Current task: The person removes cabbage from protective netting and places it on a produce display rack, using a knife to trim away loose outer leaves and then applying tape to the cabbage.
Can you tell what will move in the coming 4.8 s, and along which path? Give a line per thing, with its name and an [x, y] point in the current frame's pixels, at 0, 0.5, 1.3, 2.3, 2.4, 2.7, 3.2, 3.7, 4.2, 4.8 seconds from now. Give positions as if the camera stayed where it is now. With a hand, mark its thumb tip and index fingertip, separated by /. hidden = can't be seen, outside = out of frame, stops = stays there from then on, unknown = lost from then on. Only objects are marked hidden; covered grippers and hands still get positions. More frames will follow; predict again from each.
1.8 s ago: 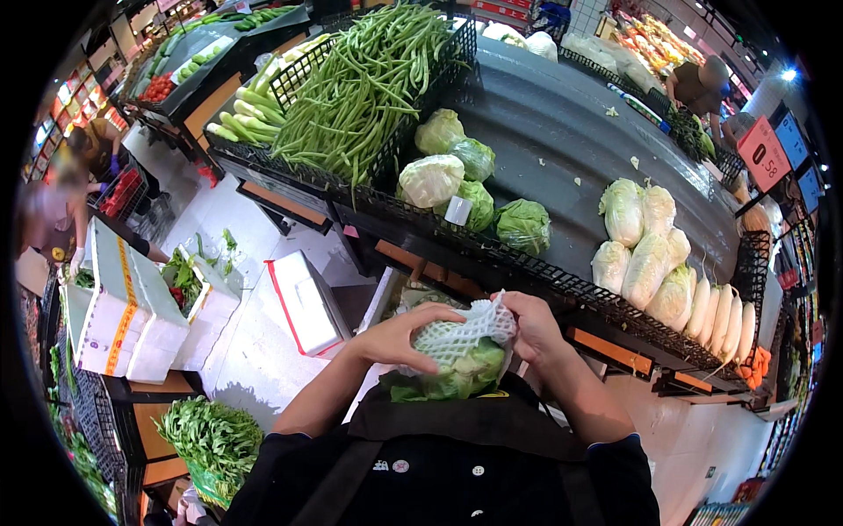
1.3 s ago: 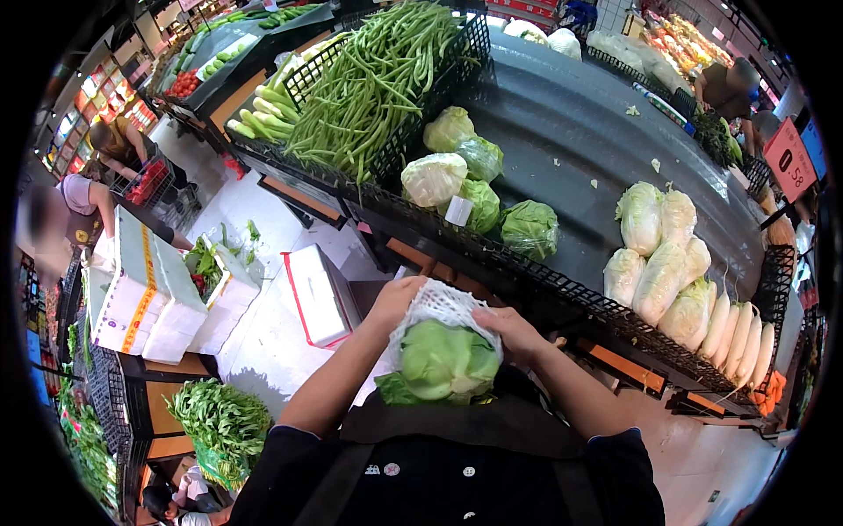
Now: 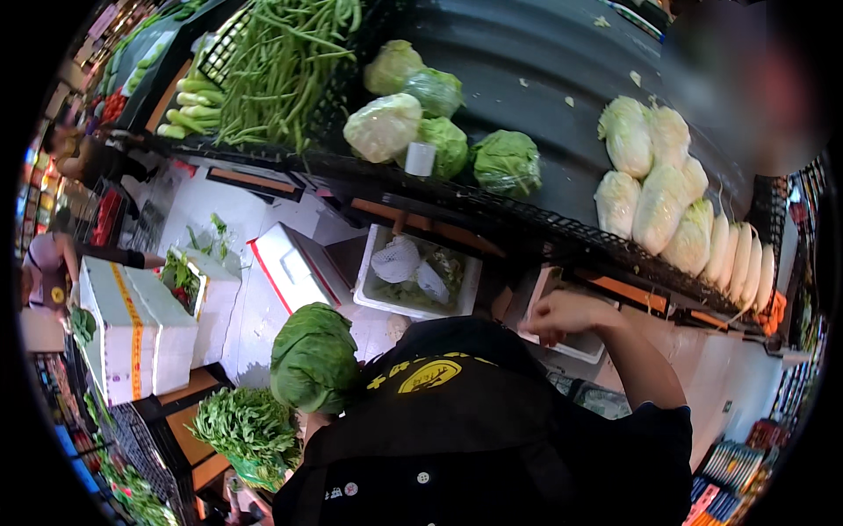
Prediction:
green cabbage: hidden hidden hidden hidden hidden hidden [378, 259] [405, 250] [383, 278] [317, 223]
large green cabbage leaf: hidden hidden hidden hidden hidden hidden hidden hidden [384, 231] [586, 306]
right hand: [521, 324]/[537, 328] [554, 382]/[560, 404] [537, 426]/[521, 410] [416, 369]/[433, 351] [424, 368]/[445, 350] [463, 365]/[482, 356] [524, 290]/[523, 256] [428, 232]/[435, 198] [392, 239]/[398, 185] [592, 305]/[606, 294]

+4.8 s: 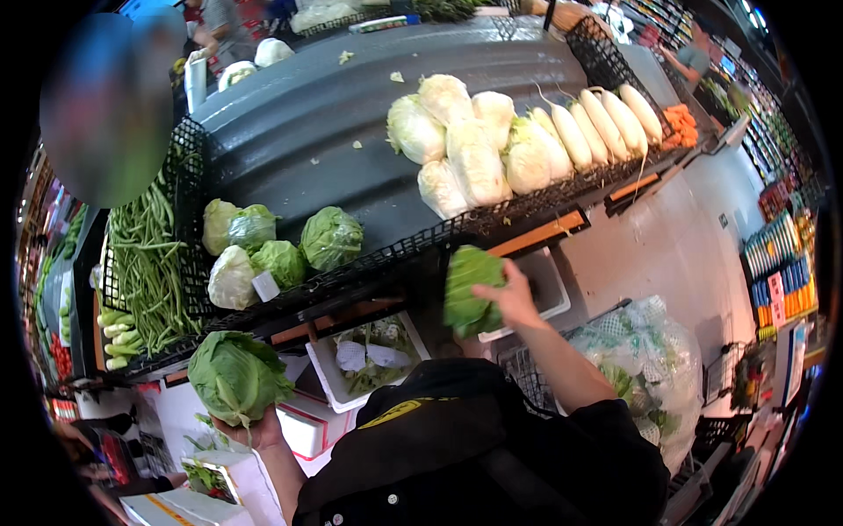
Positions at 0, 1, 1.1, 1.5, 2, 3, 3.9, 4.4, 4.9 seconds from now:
green cabbage: [237, 376] [300, 320] [300, 326] [286, 333] [279, 311] [356, 384] [382, 373] [349, 445] [340, 458]
loose outer cabbage leaves: hidden hidden hidden [395, 254] [417, 250] [384, 276] [522, 294] [505, 290] [505, 290]
left hand: [211, 417]/[213, 380] [287, 365]/[285, 309] [281, 366]/[282, 314] [255, 345]/[276, 305] [257, 326]/[272, 291] [330, 387]/[341, 351] [365, 386]/[372, 333] [305, 453]/[322, 423] unknown
right hand: [473, 287]/[483, 267] [343, 361]/[331, 280] [344, 361]/[336, 289] [361, 335]/[370, 290] [406, 311]/[384, 268] [354, 353]/[358, 333] [536, 277]/[547, 293] [409, 326]/[412, 313] [349, 335]/[342, 322]

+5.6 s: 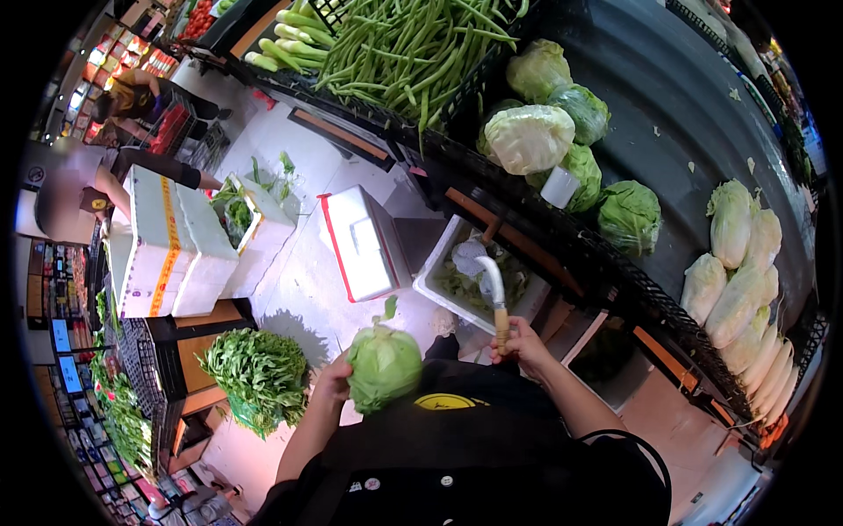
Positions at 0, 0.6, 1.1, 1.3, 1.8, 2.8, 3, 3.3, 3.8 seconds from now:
green cabbage: [383, 368] [436, 378] [447, 389] [448, 390] [425, 383] [398, 388] [404, 386] [406, 387] [403, 372]
curved knife with wooden handle: [497, 297] [477, 357] [474, 370] [485, 362] [533, 291] [537, 266] [537, 266] [537, 266] hidden
left hand: [346, 370]/[376, 343] [416, 387]/[433, 338] [439, 403]/[432, 353] [440, 405]/[435, 356] [406, 390]/[414, 349] [373, 391]/[387, 360] [374, 387]/[391, 356] [380, 387]/[396, 357] [369, 370]/[391, 350]
right hand: [498, 341]/[497, 325] [499, 373]/[506, 354] [496, 378]/[506, 363] [502, 368]/[506, 357] [535, 302]/[540, 293] [556, 293]/[559, 279] [547, 326]/[545, 316] [548, 311]/[549, 304] [554, 265]/[551, 249]

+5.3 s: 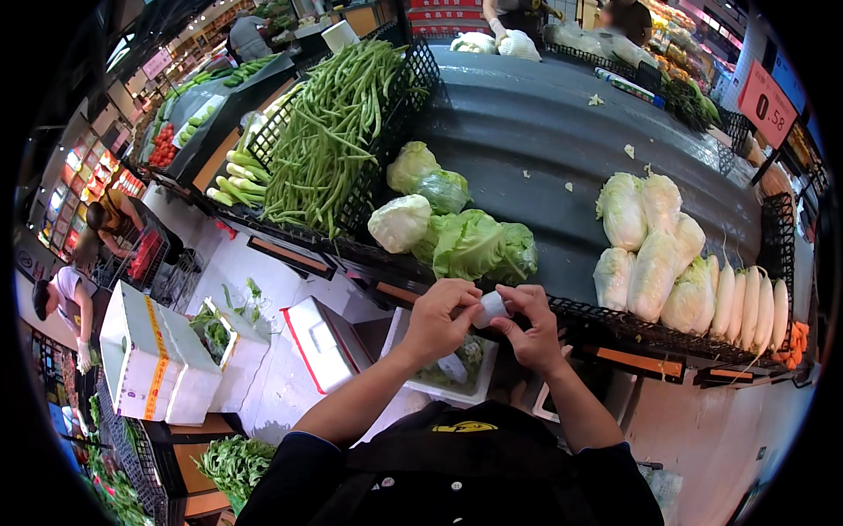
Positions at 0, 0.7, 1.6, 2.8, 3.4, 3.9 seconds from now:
green cabbage: [468, 246] [468, 246] [487, 246] [428, 372] [435, 441] [551, 250]
roll of clear tape: [490, 309] [497, 296] [497, 322] [497, 333] [449, 340] [602, 322]
left hand: [476, 309]/[475, 299] [447, 192]/[446, 189] [485, 281]/[470, 219] [371, 348]/[427, 330] [424, 382]/[471, 393] [550, 255]/[535, 210]
right hand: [494, 323]/[499, 290] [495, 268]/[495, 263] [503, 326]/[490, 307] [508, 340]/[486, 317] [464, 353]/[437, 349] [601, 320]/[606, 304]

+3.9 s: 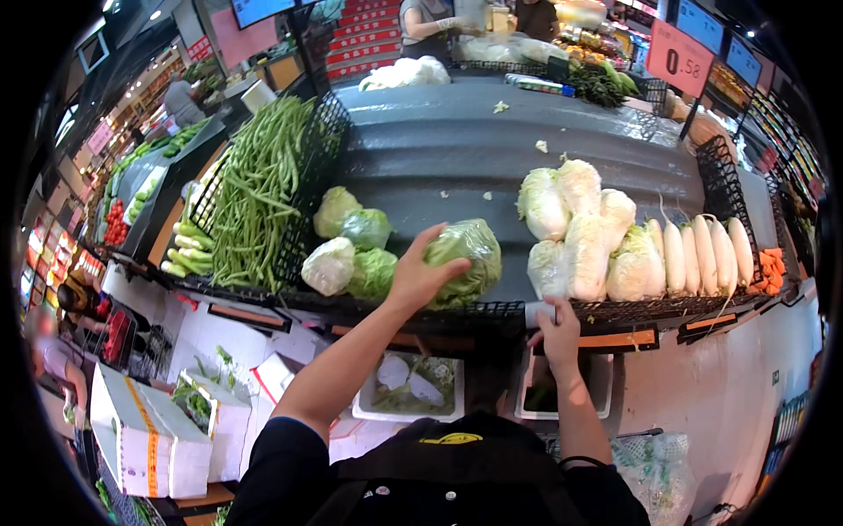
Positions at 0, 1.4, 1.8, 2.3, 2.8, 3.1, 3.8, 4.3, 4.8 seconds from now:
green cabbage: [464, 260] [490, 267] stops
roll of clear tape: [540, 314] [395, 288] stops
green cabbage: hidden outside outside outside outside [568, 485] [353, 421] [392, 406] [353, 420]
white foam net sleeve: hidden outside outside outside outside [560, 448] [365, 392] [392, 369] [379, 286]
left hand: [465, 265]/[444, 227] [373, 369]/[378, 365] [573, 475]/[585, 472] [618, 525]/outside [625, 494]/[632, 509] [539, 427]/[574, 437] [362, 369]/[387, 375] [331, 395]/[372, 393] [317, 424]/[349, 394]
right hand: [539, 313]/[541, 297] [585, 471]/[597, 468] outside outside outside [585, 504]/[626, 476] [390, 363]/[388, 374] [411, 349]/[418, 361] [380, 233]/[385, 259]

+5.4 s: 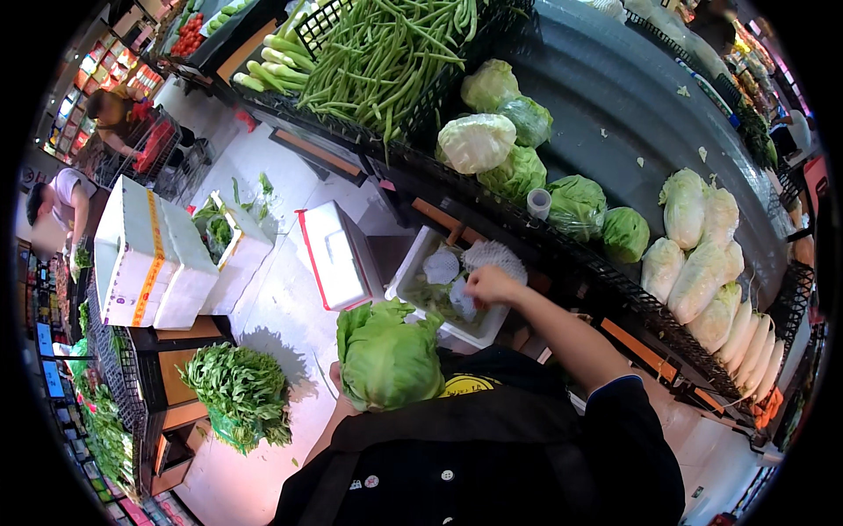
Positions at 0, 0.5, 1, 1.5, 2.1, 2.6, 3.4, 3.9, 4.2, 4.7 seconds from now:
green cabbage: [389, 359] [420, 319] [451, 260] [483, 337] [501, 351] [518, 342] [509, 327] [525, 357] [559, 370] [556, 378]
loose outer cabbage leaves: hidden hidden [544, 279] [552, 298] [565, 304] [582, 294] [585, 309] [585, 298] [618, 319] [657, 381]
left hand: [337, 364]/[381, 315] [366, 340]/[386, 315] [399, 276]/[425, 247] [473, 274]/[491, 286] [497, 301]/[512, 311] [514, 301]/[526, 315] [491, 289]/[506, 279] [543, 252]/[556, 280] [548, 276]/[572, 309] [570, 370]/[576, 353]
right hand: [460, 289]/[468, 300] [444, 336]/[439, 307] [505, 323]/[522, 285] [529, 324]/[532, 291] [540, 340]/[540, 299] [565, 317]/[568, 292] [557, 321]/[575, 300] [555, 331]/[594, 304] [610, 344]/[640, 328] [668, 388]/[675, 395]

